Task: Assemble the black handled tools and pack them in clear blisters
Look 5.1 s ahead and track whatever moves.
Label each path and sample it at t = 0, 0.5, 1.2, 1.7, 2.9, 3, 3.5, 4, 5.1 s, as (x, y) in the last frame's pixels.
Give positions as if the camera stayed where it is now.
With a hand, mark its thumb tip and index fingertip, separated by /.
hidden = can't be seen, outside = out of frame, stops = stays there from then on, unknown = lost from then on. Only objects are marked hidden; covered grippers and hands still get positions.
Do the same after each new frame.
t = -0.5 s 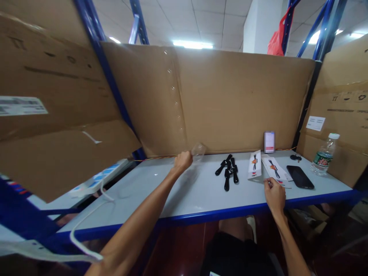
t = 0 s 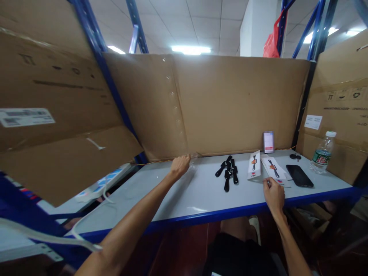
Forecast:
clear plastic blister tray: (191, 163) (184, 166) (200, 152) (204, 160) (207, 157) (207, 157) (206, 155) stops
left hand: (186, 161)/(189, 160) (176, 166)/(174, 167) (199, 152)/(199, 151) (201, 165)/(201, 164) (203, 154)/(208, 152) (202, 152)/(208, 151) (200, 151)/(210, 149) stops
right hand: (265, 181)/(263, 183) (265, 181)/(263, 183) (265, 181)/(262, 183) (265, 181)/(262, 183) (275, 179)/(270, 182) (286, 180)/(282, 182) (274, 179)/(286, 174) (276, 186)/(284, 187) (237, 177)/(239, 175)

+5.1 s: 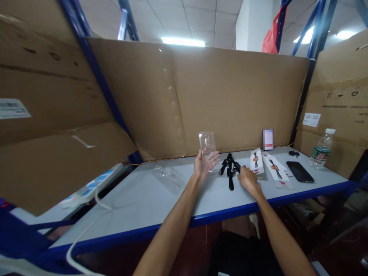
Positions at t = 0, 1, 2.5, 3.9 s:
clear plastic blister tray: (208, 150) (213, 153) (225, 155) (209, 157)
black handled tool: (238, 168) (228, 158) (237, 163) (209, 158)
left hand: (202, 149)/(210, 145) (206, 150)/(216, 148) (219, 154)/(229, 155) (200, 154)/(214, 151)
right hand: (240, 175)/(241, 173) (237, 163)/(234, 169) (250, 155)/(253, 155) (270, 179)/(268, 178)

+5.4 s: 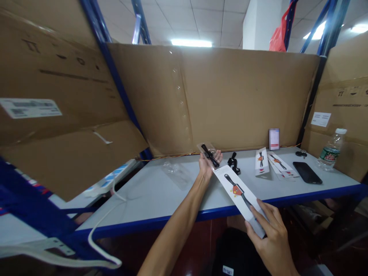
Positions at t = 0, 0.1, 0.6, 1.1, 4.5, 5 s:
white printed card sleeve: (239, 192) (236, 191) (235, 195) (234, 192) (215, 157) (228, 158)
left hand: (201, 153)/(210, 151) (199, 153)/(208, 152) (200, 152)/(209, 151) (199, 152)/(208, 151) (206, 153)/(218, 149) (222, 150)/(236, 155)
right hand: (250, 219)/(247, 207) (247, 216)/(244, 205) (245, 221)/(243, 209) (245, 219)/(242, 208) (260, 193)/(242, 196) (229, 168)/(228, 171)

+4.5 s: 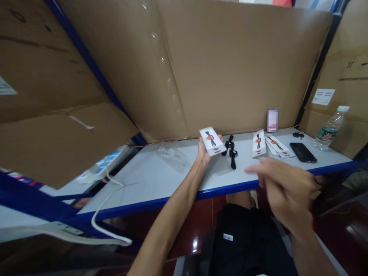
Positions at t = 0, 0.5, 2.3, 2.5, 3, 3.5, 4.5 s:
clear plastic blister tray: hidden hidden (171, 157) (175, 152) (176, 147) (168, 155) (164, 131)
black handled tool: (233, 156) (233, 156) (233, 156) (233, 156) (241, 157) (240, 153) (243, 151)
white printed card sleeve: (212, 140) (225, 140) (245, 141) stops
left hand: (201, 137)/(214, 132) (218, 133)/(233, 138) unknown
right hand: (257, 172)/(239, 176) (226, 150)/(225, 153) (276, 149)/(282, 148) (279, 145)/(283, 143) (228, 164)/(236, 159) (237, 164)/(236, 163) (239, 163)/(237, 163)

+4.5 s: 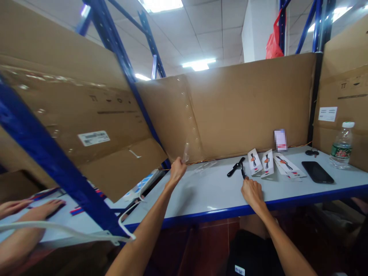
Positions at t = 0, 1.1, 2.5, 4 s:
clear plastic blister tray: (185, 156) (227, 159) (230, 163) (224, 160)
black handled tool: (243, 171) (243, 160) (229, 164) (225, 160)
left hand: (185, 162)/(187, 161) (230, 161)/(228, 155) (222, 159)/(230, 157) (215, 156)/(224, 153)
right hand: (248, 183)/(247, 183) (245, 171)/(244, 174) (223, 179)/(226, 172) (284, 165)/(291, 163)

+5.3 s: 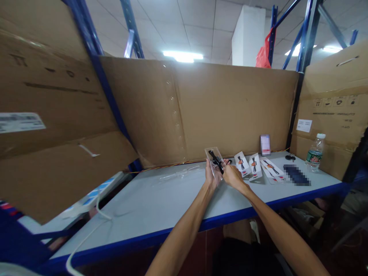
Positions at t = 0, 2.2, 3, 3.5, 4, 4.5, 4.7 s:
clear plastic blister tray: (215, 163) (227, 174) (216, 167) (211, 166) (211, 164) (211, 161) (207, 162)
black handled tool: (216, 161) (226, 169) (215, 166) (211, 166) (211, 164) (211, 162) (208, 163)
white printed card sleeve: (273, 169) (273, 169) (268, 166) (279, 166) (246, 201) (232, 188) (233, 191)
left hand: (208, 159)/(220, 157) (223, 159)/(232, 160) (206, 160)/(215, 158) (200, 161)/(210, 158) unknown
right hand: (222, 171)/(222, 172) (231, 151)/(229, 151) (273, 175)/(275, 170) (279, 176)/(286, 172) (260, 224)/(256, 208) (241, 208)/(240, 195) (242, 210)/(240, 198)

